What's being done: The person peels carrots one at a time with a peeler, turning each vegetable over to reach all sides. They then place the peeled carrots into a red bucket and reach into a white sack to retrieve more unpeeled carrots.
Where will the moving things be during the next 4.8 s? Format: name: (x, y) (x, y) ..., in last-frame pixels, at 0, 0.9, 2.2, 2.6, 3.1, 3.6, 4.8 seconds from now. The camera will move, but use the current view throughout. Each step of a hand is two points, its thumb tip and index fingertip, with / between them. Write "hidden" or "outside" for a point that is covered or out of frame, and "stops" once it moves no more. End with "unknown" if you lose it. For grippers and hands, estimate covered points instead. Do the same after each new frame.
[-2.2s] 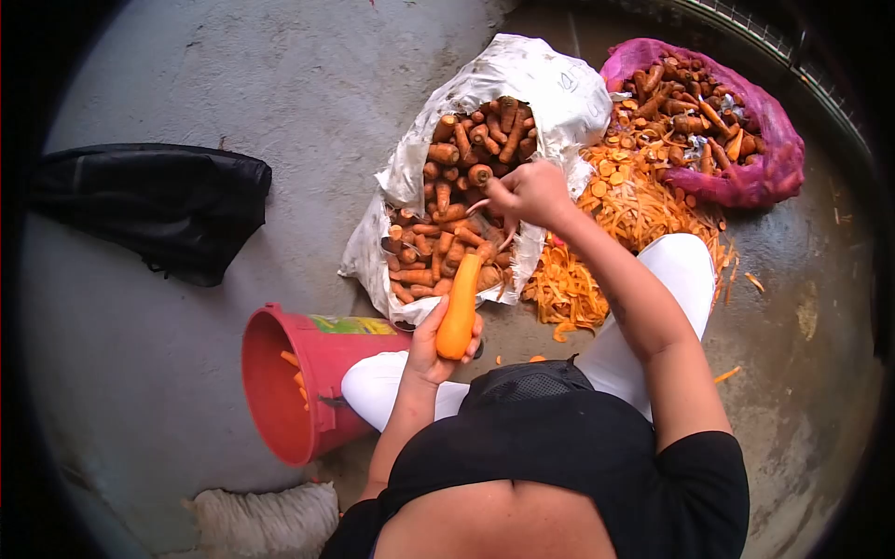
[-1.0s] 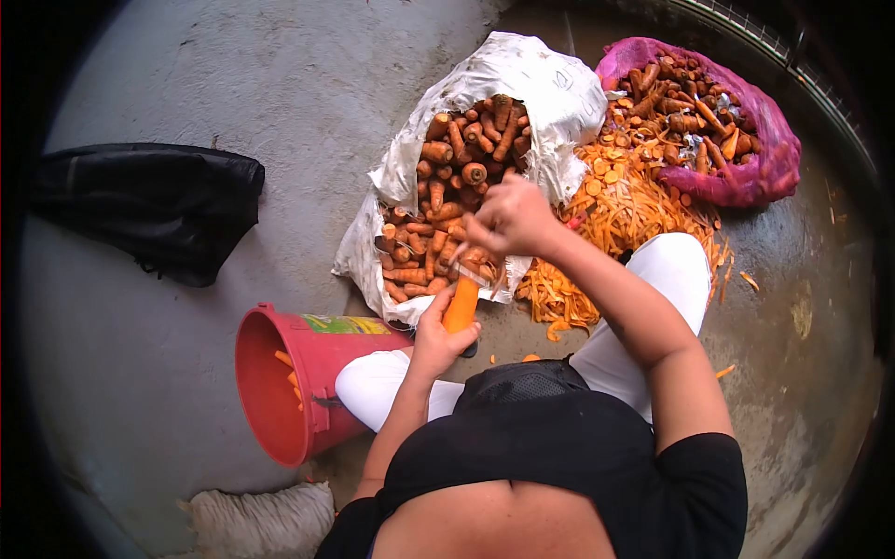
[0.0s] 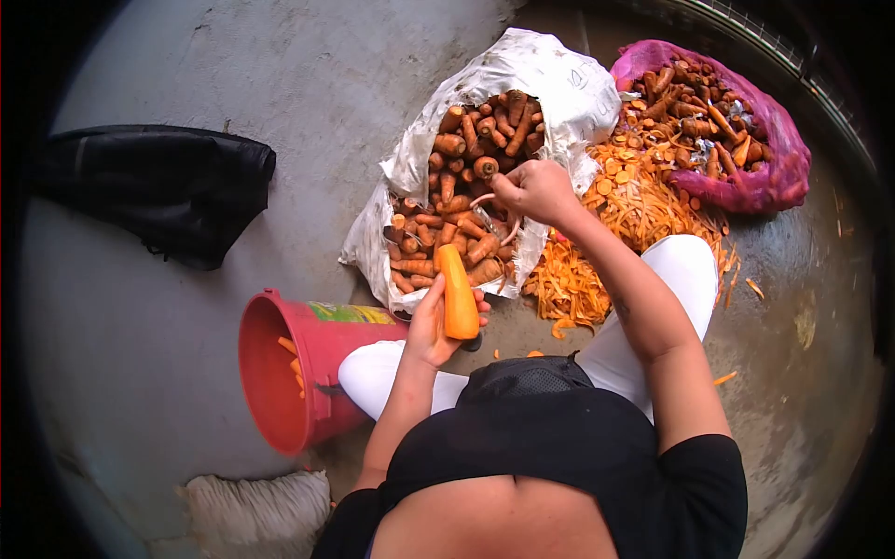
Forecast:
large peeled carrot: (457, 293) (474, 300) (468, 295) (470, 302) stops
pale pink Y-shaped peeler: (496, 215) (490, 246) (484, 271) (475, 302) (491, 268) (482, 287) (530, 192)
left hand: (438, 275)/(470, 278) (460, 283)/(485, 284) (451, 275)/(479, 277) (454, 277)/(475, 275) (452, 275)/(477, 271) (458, 273)/(482, 272) (456, 280)/(491, 279)
right hand: (497, 179)/(510, 196) (488, 210)/(509, 226) (475, 232)/(492, 244) (465, 261)/(489, 270) (482, 232)/(499, 247) (471, 248)/(493, 256) (536, 164)/(547, 183)

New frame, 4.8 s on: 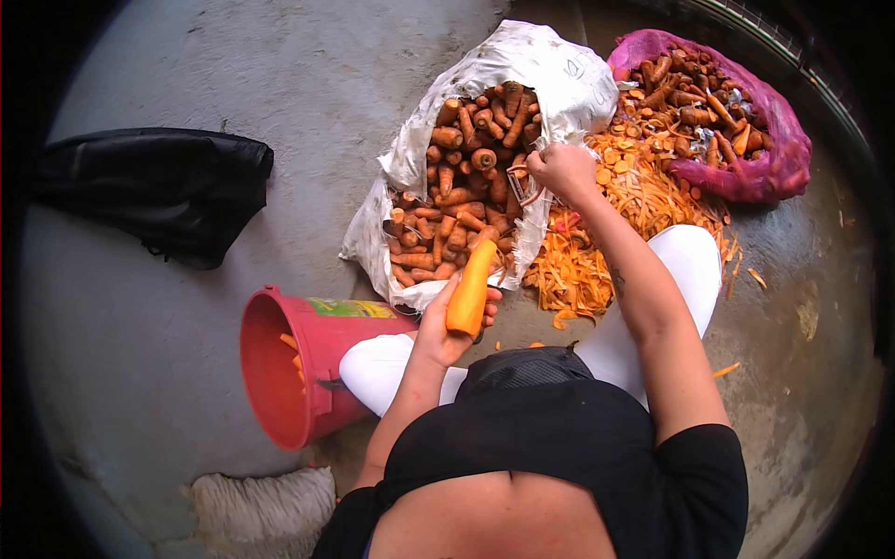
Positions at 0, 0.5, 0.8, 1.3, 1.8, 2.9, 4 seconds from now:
pale pink Y-shaped peeler: (526, 182) (473, 294) (484, 251) (484, 251) (481, 274) (479, 254) (487, 263)
left hand: (452, 271)/(488, 270) (453, 271)/(472, 269) (459, 269)/(482, 270) (449, 266)/(480, 268) (453, 273)/(480, 272) (447, 269)/(473, 275) (450, 280)/(473, 286)
right hand: (531, 154)/(543, 172) (462, 262)/(482, 267) (476, 222)/(496, 234) (480, 215)/(496, 229) (475, 236)/(493, 248) (470, 226)/(491, 239) (478, 230)/(502, 238)

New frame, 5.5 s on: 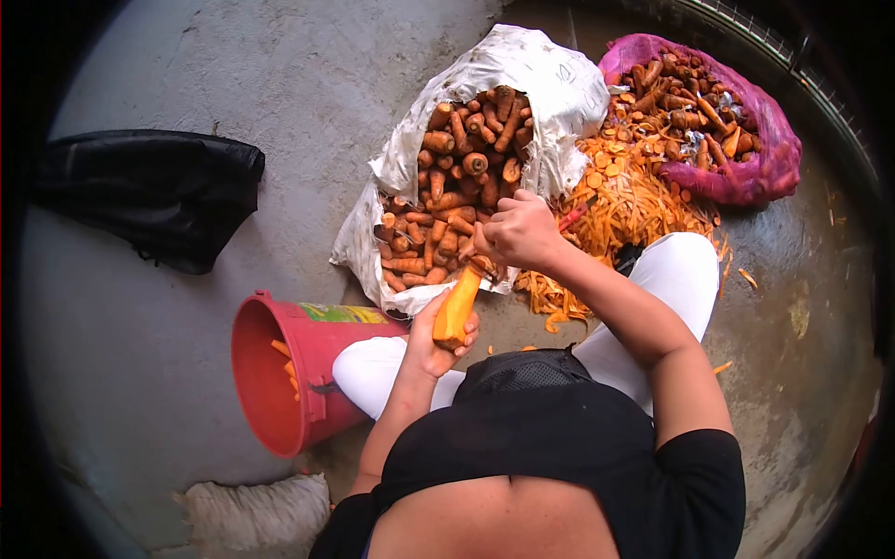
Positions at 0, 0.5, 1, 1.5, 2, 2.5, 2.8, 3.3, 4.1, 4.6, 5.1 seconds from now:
large peeled carrot: (457, 305) (459, 286) (463, 297) (458, 291) (464, 287) (463, 287) (458, 282) (467, 294) (458, 272) (445, 254) (449, 232)
pale pink Y-shaped peeler: (485, 260) (509, 212) (515, 210) (490, 248) (483, 277) (486, 249) (506, 211) (487, 268) (576, 200) (567, 213) (569, 207)
red-handled knife: (571, 218) (571, 218) (571, 218) (571, 218) (571, 218) (571, 218) (571, 218) (571, 218) (571, 218) (571, 218) (557, 203)
left hand: (443, 288)/(469, 296) (445, 272)/(470, 275) (445, 279)/(471, 290) (443, 274)/(470, 282) (446, 269)/(473, 279) (444, 270)/(473, 281) (440, 271)/(466, 272) (451, 276)/(478, 281) (443, 255)/(462, 256) (433, 244)/(441, 242) (427, 231)/(440, 225)
right hand: (482, 226)/(504, 242) (516, 180)/(526, 203) (518, 168)/(539, 190) (495, 211)/(510, 228) (478, 242)/(505, 256) (486, 214)/(504, 233) (515, 177)/(520, 203) (482, 238)/(503, 249) (573, 207)/(579, 216) (560, 216)/(568, 227) (565, 210)/(575, 215)

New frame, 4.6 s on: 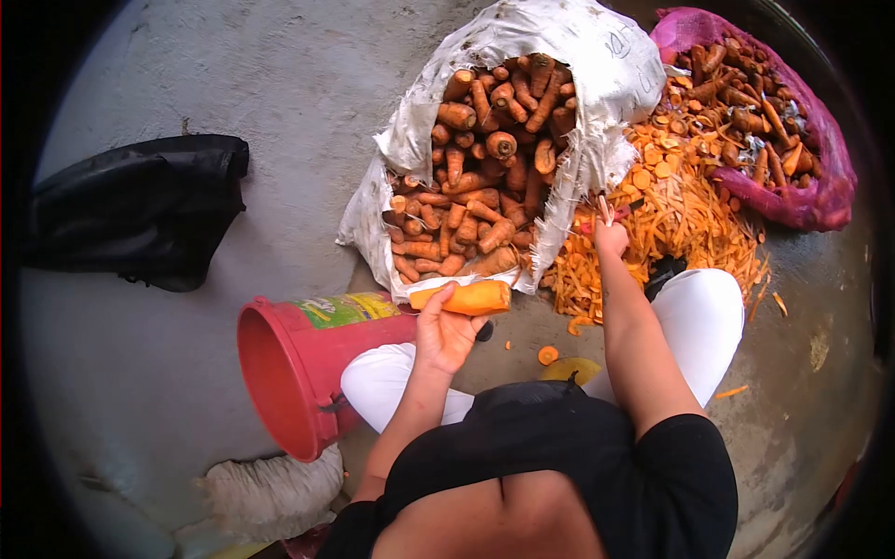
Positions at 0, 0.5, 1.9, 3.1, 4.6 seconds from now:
large peeled carrot: (463, 298) (470, 272) (441, 318) (428, 319) (424, 327)
pale pink Y-shaped peeler: (606, 212) (609, 209) (591, 288) (514, 353) (493, 345)
red-handled knife: (587, 228) (600, 217) (515, 417) (423, 446) (402, 440)
left hand: (449, 285)/(459, 280) (441, 273)/(458, 261) (463, 345)/(440, 305) (442, 335)/(416, 319) (425, 336)/(409, 330)
right hand: (597, 216)/(605, 229) (605, 213)/(615, 218) (570, 299)/(562, 287) (495, 352)/(492, 327) (473, 351)/(487, 351)

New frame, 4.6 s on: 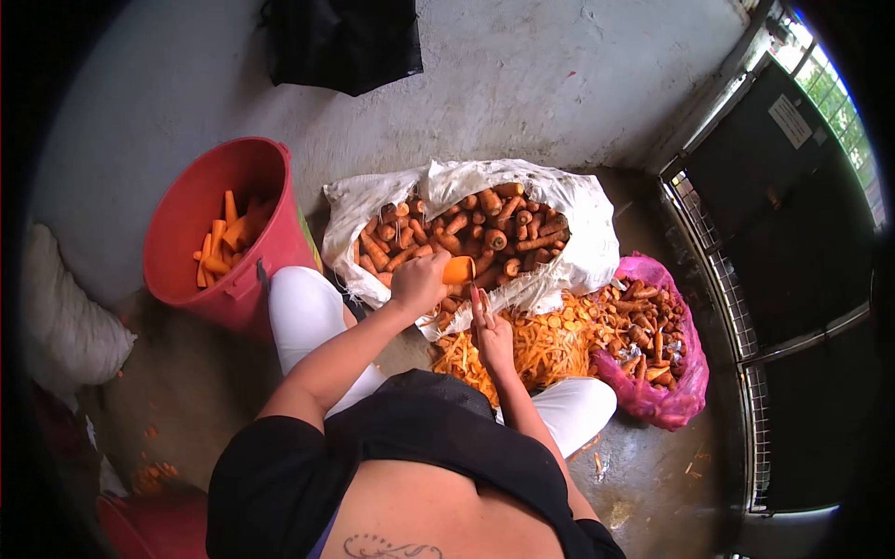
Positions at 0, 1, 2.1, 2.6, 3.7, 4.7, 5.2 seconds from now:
large peeled carrot: (452, 271) (443, 289) (429, 282) (405, 258) hidden hidden hidden
pale pink Y-shaped peeler: (484, 312) (480, 322) (517, 344) (511, 340) (498, 334) (436, 256) (441, 244)
red-handled knife: (474, 293) (470, 306) (517, 324) (509, 324) (494, 319) (436, 252) (438, 238)
left hand: (442, 278)/(441, 265) (444, 311)/(448, 300) (404, 236)/(441, 293) (380, 220)/(419, 234) (392, 224)/(390, 206) (400, 223)/(396, 214) (401, 215)/(396, 210)
right hand: (475, 304)/(468, 317) (472, 325)/(475, 332) (524, 327)/(513, 336) (514, 324)/(507, 326) (488, 331)/(487, 344) (438, 257)/(442, 255) (440, 246)/(446, 237)

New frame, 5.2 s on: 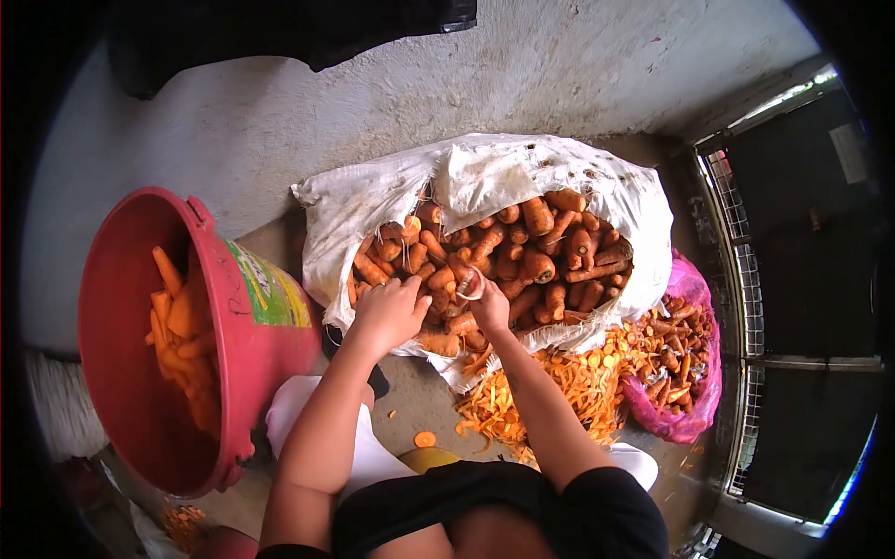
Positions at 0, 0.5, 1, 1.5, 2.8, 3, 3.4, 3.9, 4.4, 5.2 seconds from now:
pale pink Y-shaped peeler: (471, 285) (526, 443) (580, 458) (558, 457) (567, 505) (549, 497) (584, 431) (549, 506) (585, 423) (536, 419)
red-handled knife: (467, 277) (528, 418) (579, 438) (552, 439) (569, 477) (545, 468) (585, 414) (546, 476) (586, 412) hidden
unpeeled carrot: hidden (493, 342) (521, 406) (519, 408) (518, 439) (520, 434) (514, 450) (527, 446) (514, 448) (528, 414)
left hand: (426, 301)/(414, 279) (494, 305)/(530, 317) (535, 432)/(520, 386) (500, 419)/(500, 400) (526, 440)/(525, 434) (526, 438)/(523, 429) (528, 449)/(520, 445) (537, 447)/(533, 442) (538, 454)/(526, 446) (556, 427)/(542, 411)
right hand: (471, 290)/(478, 275) (508, 410)/(521, 391) (577, 455)/(551, 444) (551, 456)/(537, 453) (560, 497)/(566, 488) (541, 492)/(553, 483) (581, 434)/(588, 422) (543, 500)/(556, 497) (583, 421)/(573, 417) (532, 419)/(528, 428)

